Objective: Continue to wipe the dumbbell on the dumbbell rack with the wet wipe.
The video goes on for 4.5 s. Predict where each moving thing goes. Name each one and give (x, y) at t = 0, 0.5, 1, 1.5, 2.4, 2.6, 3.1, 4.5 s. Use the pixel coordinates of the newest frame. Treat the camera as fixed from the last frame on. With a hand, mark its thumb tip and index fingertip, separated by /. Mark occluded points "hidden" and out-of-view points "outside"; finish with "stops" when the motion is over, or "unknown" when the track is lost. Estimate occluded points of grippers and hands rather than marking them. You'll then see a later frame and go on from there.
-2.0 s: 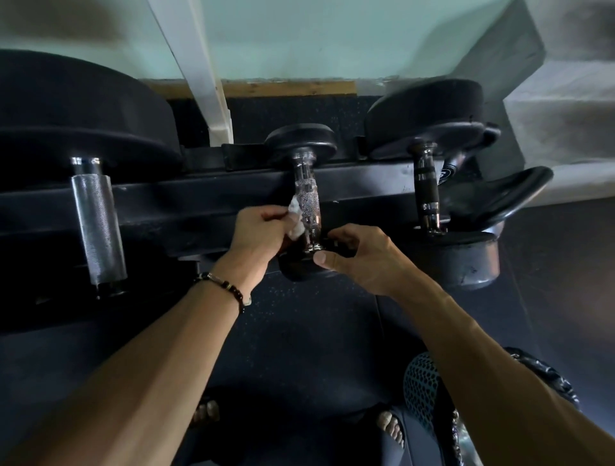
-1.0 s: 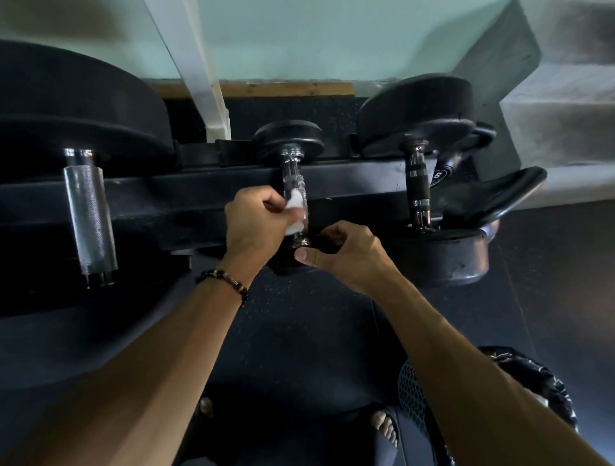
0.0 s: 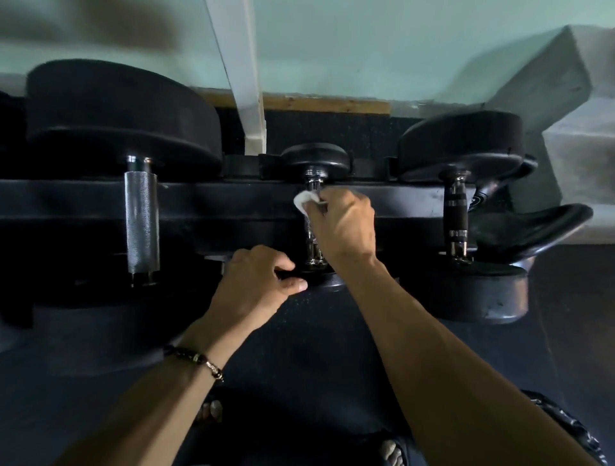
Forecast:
white wet wipe: (306, 201) (321, 201) (343, 215) (224, 240) (129, 187) (131, 270) (113, 221) (144, 205)
left hand: (308, 282)/(293, 266) (305, 278)/(292, 262) (306, 277)/(293, 260) (221, 238)/(230, 233) (92, 311)/(98, 293) (90, 315)/(99, 291) (64, 322)/(96, 292) (75, 318)/(101, 293)
right hand: (310, 198)/(318, 216) (323, 198)/(328, 217) (343, 207)/(346, 223) (228, 245)/(242, 233) (138, 188)/(145, 193) (131, 271)/(128, 276) (113, 218)/(134, 226) (145, 202)/(148, 197)

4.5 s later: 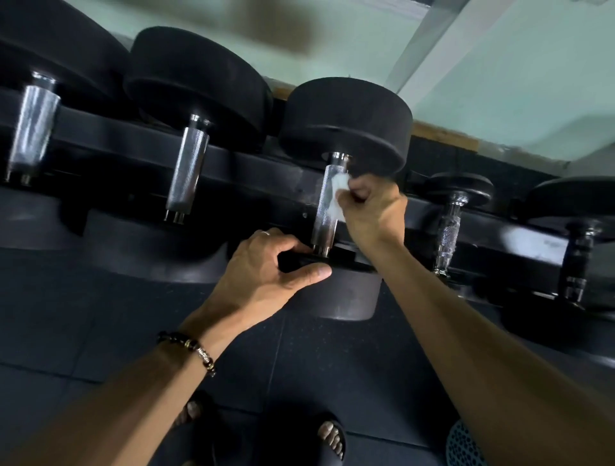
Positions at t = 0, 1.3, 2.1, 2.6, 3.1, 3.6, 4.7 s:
white wet wipe: (339, 193) (345, 192) (339, 237) (349, 183) (336, 227) (340, 236) (328, 176)
left hand: (334, 270)/(317, 255) (330, 270)/(314, 255) (331, 270)/(313, 255) (332, 268)/(314, 255) (337, 268)/(312, 255) (330, 267)/(312, 254) (331, 185)/(325, 181)
right hand: (343, 191)/(343, 188) (354, 187)/(346, 180) (342, 247)/(338, 250) (349, 194)/(338, 176) (347, 237)/(336, 228) (347, 243)/(336, 238) (348, 248)/(347, 247)

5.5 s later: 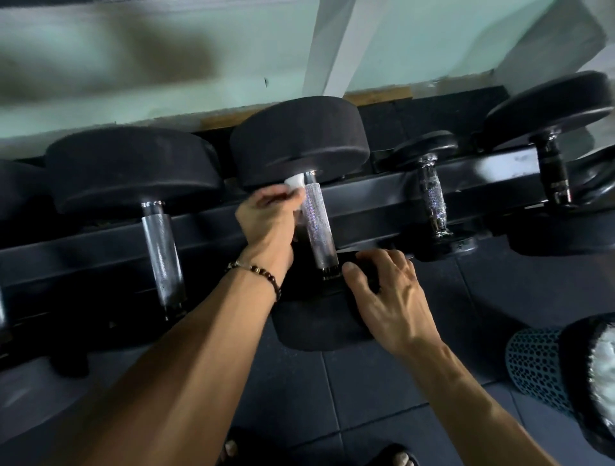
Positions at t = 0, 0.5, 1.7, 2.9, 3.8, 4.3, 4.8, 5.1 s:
white wet wipe: (295, 184) (294, 196) (332, 243) (304, 190) (322, 207) (318, 222) (317, 249) (280, 281)
left hand: (305, 194)/(293, 191) (297, 187)/(301, 190) (312, 259)/(337, 253) (300, 193)/(299, 188) (325, 217)/(319, 212) (318, 226)/(314, 213) (327, 246)/(314, 241) (281, 280)/(280, 276)
right hand: (345, 264)/(351, 255) (352, 266)/(353, 254) (356, 264)/(358, 261) (359, 265)/(357, 262) (358, 265)/(359, 270) (361, 265)/(361, 271) (356, 264)/(359, 263) (294, 290)/(297, 235)

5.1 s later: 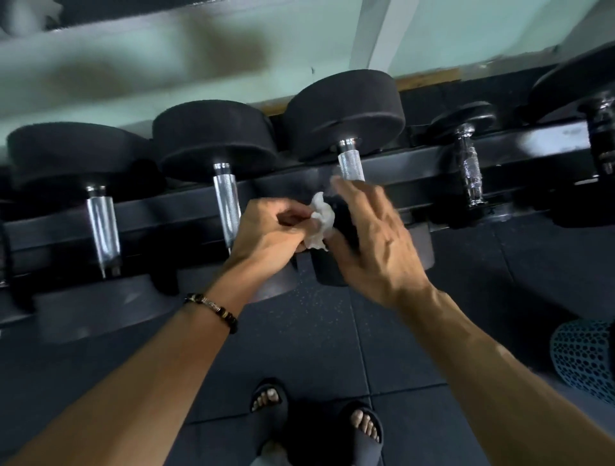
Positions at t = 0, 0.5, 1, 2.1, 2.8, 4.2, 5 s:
white wet wipe: (320, 221) (240, 232) (236, 190) (224, 181) (233, 246) (240, 220) (233, 209)
left hand: (321, 221)/(320, 216) (204, 239)/(205, 226) (205, 263)/(208, 262) (200, 268)/(211, 263) (199, 263)/(210, 259) stops
right hand: (331, 227)/(336, 184) (243, 227)/(233, 209) (239, 192)/(232, 180) (228, 181)/(221, 176) (241, 240)/(230, 252) (241, 223)/(237, 214) (227, 211)/(226, 204)

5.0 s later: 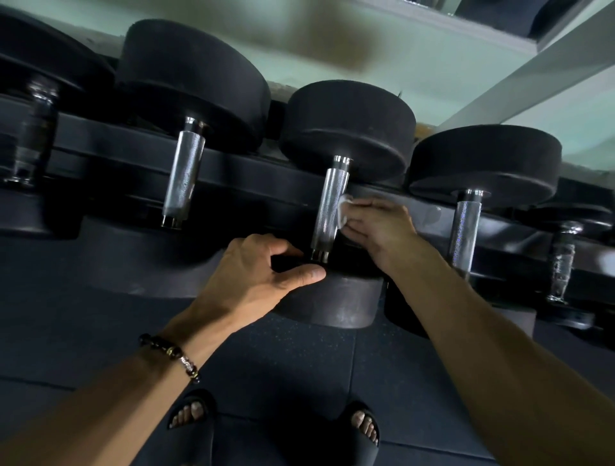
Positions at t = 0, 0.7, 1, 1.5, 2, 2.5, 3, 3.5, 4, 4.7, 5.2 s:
white wet wipe: (343, 211) (338, 243) (338, 244) (351, 181) (310, 204) (339, 246) (324, 217) (326, 166) (326, 169) (315, 209) (317, 202)
left hand: (327, 271)/(312, 257) (324, 272)/(308, 261) (325, 270)/(309, 262) (324, 269)/(308, 258) (327, 269)/(306, 260) (326, 268)/(309, 259) (329, 211)/(340, 200) (337, 182)/(337, 180) (332, 168)/(329, 174) (321, 203)/(330, 204) (320, 204)/(328, 190)
right hand: (333, 210)/(342, 205) (340, 248)/(332, 244) (342, 254)/(335, 248) (348, 186)/(345, 175) (336, 221)/(322, 209) (343, 249)/(334, 242) (334, 217)/(338, 204) (358, 263)/(342, 266) (360, 262)/(341, 269) (360, 263)/(344, 274) (360, 262)/(344, 275)

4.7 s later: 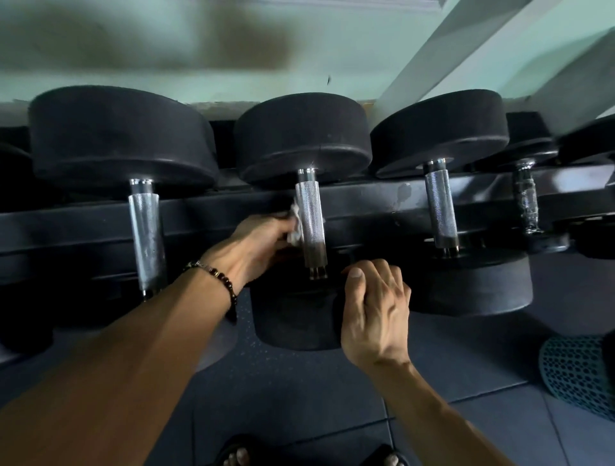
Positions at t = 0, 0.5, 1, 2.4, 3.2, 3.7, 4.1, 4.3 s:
white wet wipe: (295, 226) (295, 219) (299, 259) (313, 185) (301, 183) (310, 238) (316, 254) (321, 221)
left hand: (300, 219)/(308, 215) (299, 220)/(301, 203) (299, 267)/(301, 268) (300, 192)/(307, 177) (310, 174)/(297, 185) (322, 241)/(304, 240) (304, 256)/(309, 257) (327, 231)/(316, 228)

